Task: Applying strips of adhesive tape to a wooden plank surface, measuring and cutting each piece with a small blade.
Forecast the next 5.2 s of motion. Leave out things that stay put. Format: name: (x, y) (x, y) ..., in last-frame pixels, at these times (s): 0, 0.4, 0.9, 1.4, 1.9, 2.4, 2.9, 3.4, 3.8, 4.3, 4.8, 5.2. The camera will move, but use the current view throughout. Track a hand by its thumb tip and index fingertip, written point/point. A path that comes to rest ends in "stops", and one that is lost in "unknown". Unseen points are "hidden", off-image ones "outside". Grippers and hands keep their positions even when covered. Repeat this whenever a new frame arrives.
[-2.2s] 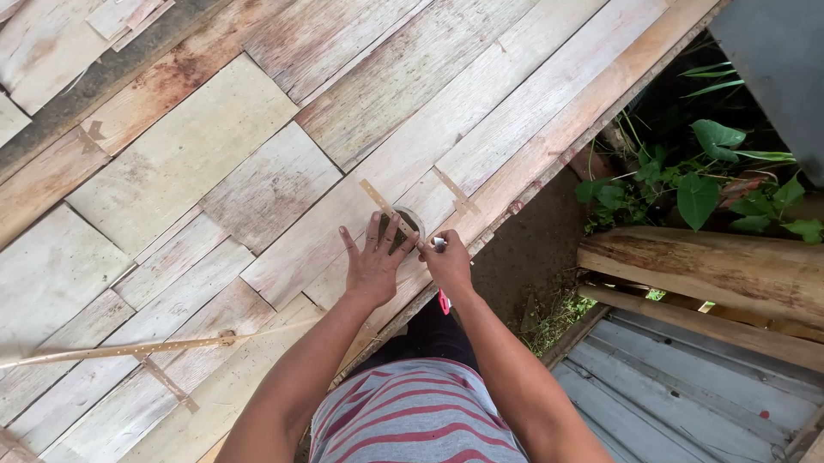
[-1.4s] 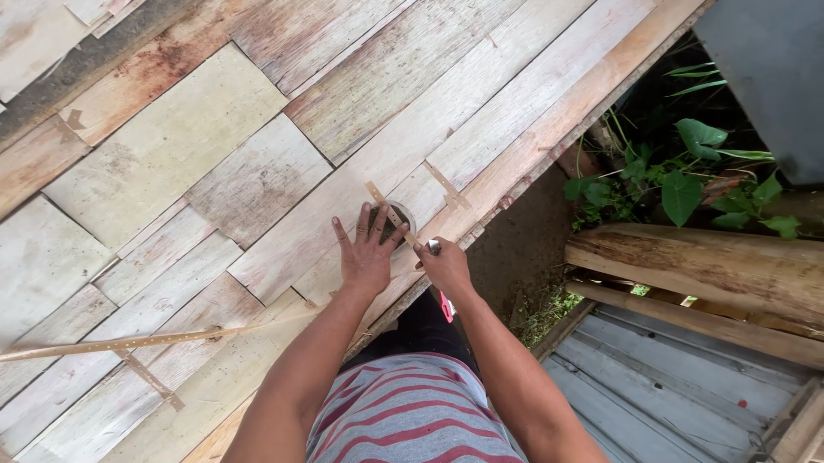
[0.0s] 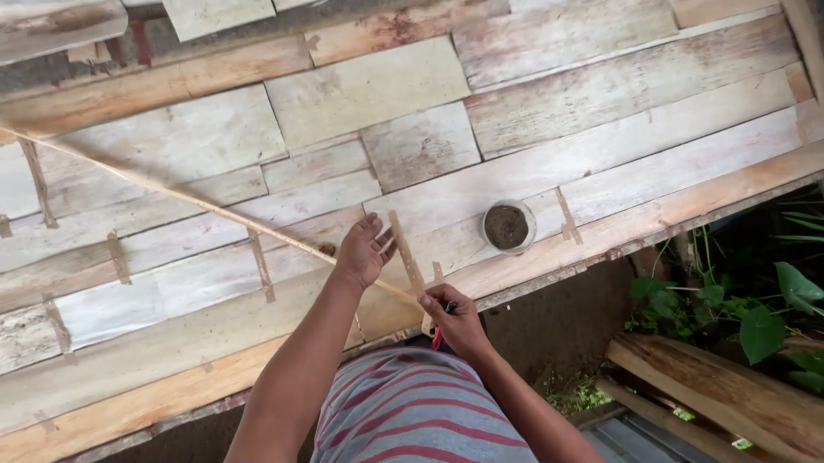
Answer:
long brown perforated paper tape: (257, 226) (270, 231) (259, 229) (259, 233) (260, 234) (261, 224) (261, 223) (271, 225) (276, 227) (281, 230) (250, 247) (242, 260)
red utility knife: (440, 329) (430, 331) (416, 329) (410, 320) (411, 317) (411, 316) (413, 315) (412, 313) (413, 310) (413, 311) (413, 313) (422, 313)
left hand: (378, 220)/(374, 215) (368, 219)/(363, 216) (364, 212)/(363, 207) (361, 200)/(361, 201) (364, 198)/(360, 200) (362, 199)/(353, 196) (363, 201)/(352, 195) (406, 197)/(387, 167) (411, 205)/(394, 171) (416, 225)/(410, 191) (372, 275)/(372, 259) (367, 312)/(356, 317)
right hand: (423, 296)/(421, 298) (410, 295)/(412, 305) (394, 289)/(397, 301) (387, 279)/(391, 288) (389, 276)/(391, 287) (385, 277)/(388, 287) (386, 276)/(391, 286) (385, 274)/(392, 285) (388, 273)/(393, 286) (387, 271)/(396, 288) (388, 282)/(394, 289) (390, 275)/(405, 279)

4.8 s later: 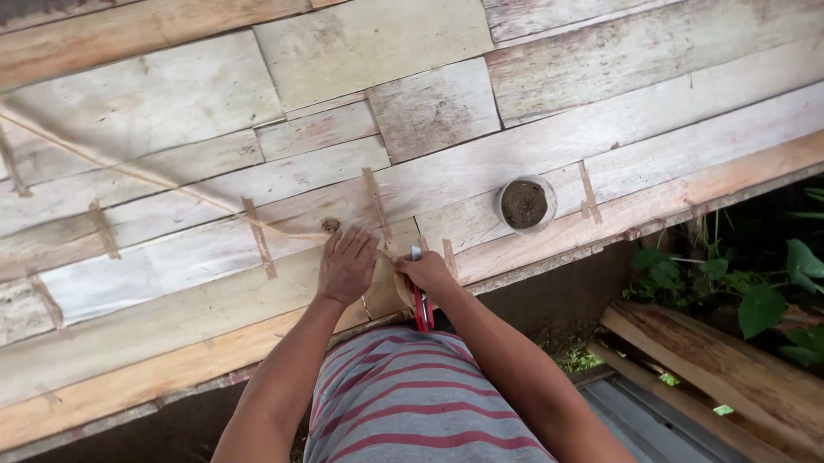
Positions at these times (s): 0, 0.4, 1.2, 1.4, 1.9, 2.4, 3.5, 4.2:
long brown perforated paper tape: (245, 217) (237, 232) (228, 228) (224, 228) (223, 228) (198, 221) stops
red utility knife: (421, 296) (430, 296) (441, 260) (439, 259) (407, 229) (398, 211) (385, 166) (386, 154)
left hand: (378, 255)/(378, 238) (373, 294)/(361, 298) (398, 276)/(385, 265) (397, 275)/(387, 264) (392, 280)/(387, 266) (370, 276)/(367, 256) (379, 266)/(380, 217) (375, 265)/(380, 216)
right hand: (395, 263)/(401, 269) (397, 257)/(413, 259) (396, 249)/(406, 251) (410, 250)/(415, 253) (396, 241)/(409, 239) (378, 230)/(399, 223) (360, 181)/(389, 175) (358, 166)/(385, 165)

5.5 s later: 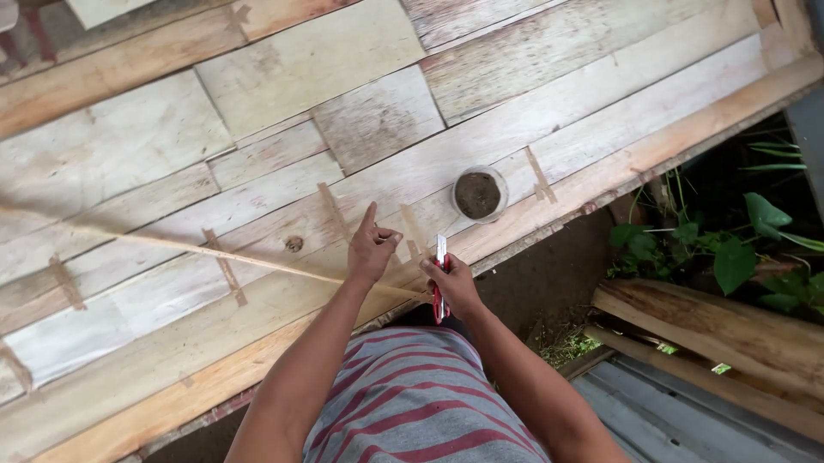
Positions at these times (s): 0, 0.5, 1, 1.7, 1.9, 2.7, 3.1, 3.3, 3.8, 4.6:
long brown perforated paper tape: (245, 260) (288, 228) (290, 237) (294, 235) (295, 235) (314, 229) (248, 223) (229, 228) (247, 218) (255, 220)
red utility knife: (440, 278) (500, 242) (500, 254) (504, 238) (504, 239) (525, 256) (444, 246) (415, 251) (409, 277) (414, 282)
left hand: (397, 237)/(372, 204) (442, 211)/(440, 190) (459, 231)/(459, 216) (466, 235)/(481, 202) (475, 240)/(489, 204) (479, 227)/(491, 198) (401, 265)/(398, 258) (352, 297)/(351, 300) (357, 248)/(372, 216) (391, 281)/(387, 230)
right hand: (423, 264)/(430, 268) (485, 225)/(494, 218) (492, 223)/(495, 235) (495, 211)/(503, 219) (496, 212)/(503, 220) (512, 236)/(519, 236) (424, 229)/(433, 221) (397, 234)/(406, 230) (394, 259)/(402, 257) (399, 263)/(407, 262)

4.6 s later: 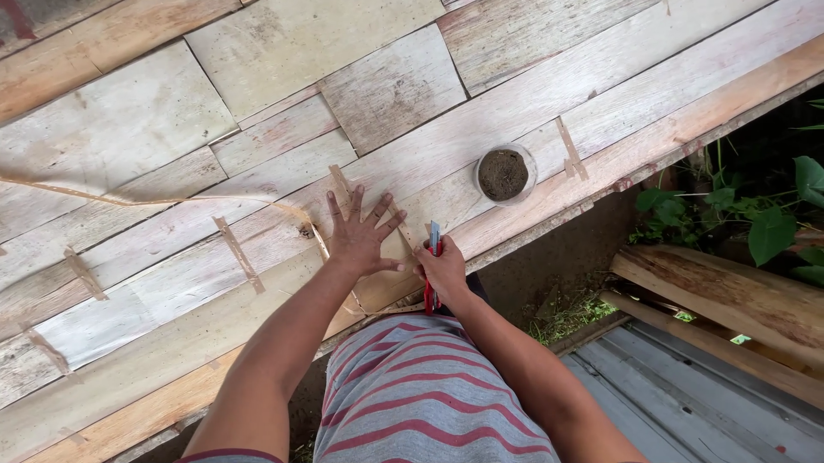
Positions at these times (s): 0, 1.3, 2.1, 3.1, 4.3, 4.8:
long brown perforated paper tape: (264, 199) (266, 200) (269, 204) (266, 201) (270, 208) (272, 216)
red utility knife: (431, 268) (430, 269) (448, 257) (467, 229) (434, 240) (454, 271)
left hand: (408, 269)/(403, 215) (403, 249)/(405, 234) (402, 241)/(405, 244) (406, 247)/(406, 247) (396, 220)/(395, 217) (415, 214)/(418, 209)
right hand: (416, 249)/(424, 247) (405, 248)/(413, 245) (422, 228)/(431, 237) (436, 231)/(438, 230) (416, 222)/(419, 220) (428, 248)/(433, 247)

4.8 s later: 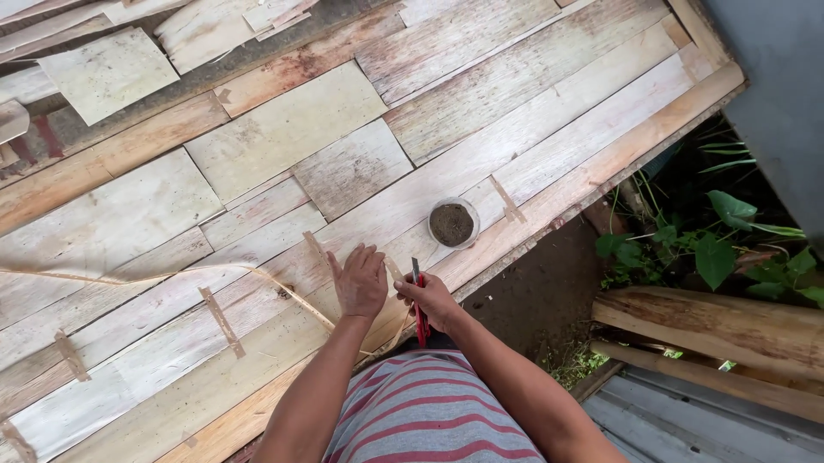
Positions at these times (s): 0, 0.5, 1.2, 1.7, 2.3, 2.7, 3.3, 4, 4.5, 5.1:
long brown perforated paper tape: (257, 270) (253, 271) (250, 276) (246, 271) (268, 269) (308, 255) (480, 189) (604, 124) (641, 78) (699, 39)
red utility knife: (420, 305) (434, 301) (443, 302) (437, 304) (467, 285) (492, 251) (611, 186) (707, 123) (739, 72) (735, 63)
clear plastic cup with brown sponge: (452, 224) (452, 224) (452, 224) (452, 224) (452, 224) (458, 222) (564, 166) (658, 102) (690, 57) (685, 51)
left hand: (382, 262)/(384, 257) (376, 263)/(375, 257) (427, 276)/(421, 265) (394, 255)/(397, 259) (412, 248)/(412, 239) (445, 231)/(431, 219) (546, 182)/(538, 170) (640, 118)/(630, 108) (677, 75)/(664, 66) (686, 62)/(664, 62)
right hand: (394, 285)/(400, 287) (413, 278)/(419, 277) (418, 284)/(424, 282) (410, 291)/(414, 289) (448, 263)/(453, 264) (474, 234)/(485, 212) (597, 164)/(596, 151) (694, 100)/(691, 101) (725, 53)/(720, 58) (719, 54)/(716, 57)

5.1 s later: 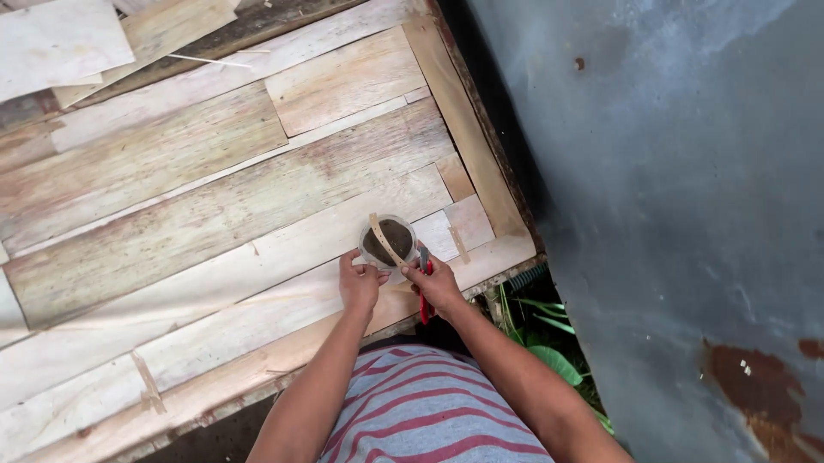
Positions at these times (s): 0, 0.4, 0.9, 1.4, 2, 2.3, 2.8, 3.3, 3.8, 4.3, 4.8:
long brown perforated paper tape: (384, 242) (272, 277) (274, 275) (283, 289) (276, 287) (279, 295) (287, 298) (322, 326) (318, 319) (305, 290) (298, 271)
red utility knife: (425, 283) (450, 260) (443, 267) (439, 275) (439, 272) (439, 271) (450, 274) (494, 313) (495, 291) (503, 269) (494, 254)
left hand: (368, 265)/(357, 253) (392, 241)/(389, 245) (395, 221)/(394, 224) (375, 214)/(374, 205) (421, 262)/(411, 232) (424, 275)/(412, 236) (417, 276)/(413, 234) (414, 277)/(415, 235) (447, 243)/(447, 241) (437, 161)/(427, 154) (439, 154)/(439, 150)
right hand: (401, 269)/(408, 267) (428, 242)/(433, 239) (415, 256)/(418, 251) (417, 257)/(423, 261) (418, 255)/(425, 261) (420, 251)/(426, 258) (429, 258)/(435, 262) (473, 297)/(478, 299) (487, 268)/(491, 262) (487, 248)/(490, 246) (479, 232)/(483, 239)

